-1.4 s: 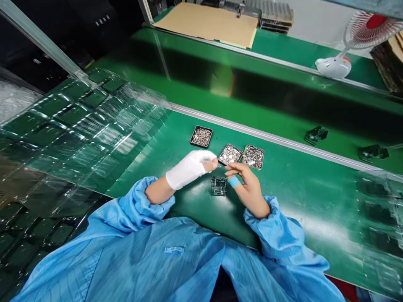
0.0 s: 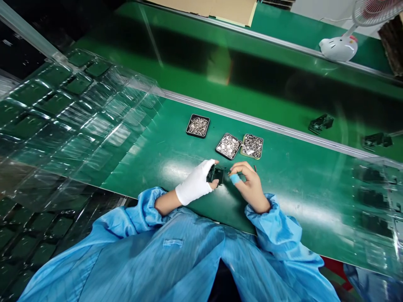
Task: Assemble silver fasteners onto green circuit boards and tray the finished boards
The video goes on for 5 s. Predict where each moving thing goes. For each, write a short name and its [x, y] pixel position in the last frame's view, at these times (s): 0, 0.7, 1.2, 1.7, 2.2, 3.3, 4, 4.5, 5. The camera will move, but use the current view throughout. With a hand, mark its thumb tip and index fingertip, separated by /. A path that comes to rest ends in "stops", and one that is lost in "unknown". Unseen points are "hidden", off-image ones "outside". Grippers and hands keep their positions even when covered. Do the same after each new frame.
small silver fastener: hidden hidden hidden hidden hidden hidden [229, 153] [218, 172] [226, 171]
left hand: [217, 180]/[220, 163] [217, 188]/[221, 175] [220, 175]/[225, 170] [219, 181]/[220, 165] [210, 167]/[210, 155] [206, 157]/[212, 156] [209, 160]/[211, 158] [219, 169]/[216, 175] [217, 180]/[220, 162]
right hand: [233, 173]/[232, 176] [228, 178]/[225, 180] [226, 177]/[225, 178] [233, 158]/[229, 158] [235, 148]/[232, 149] [236, 149]/[230, 148] [233, 155]/[228, 155] [220, 174]/[219, 175] [228, 172]/[227, 175]

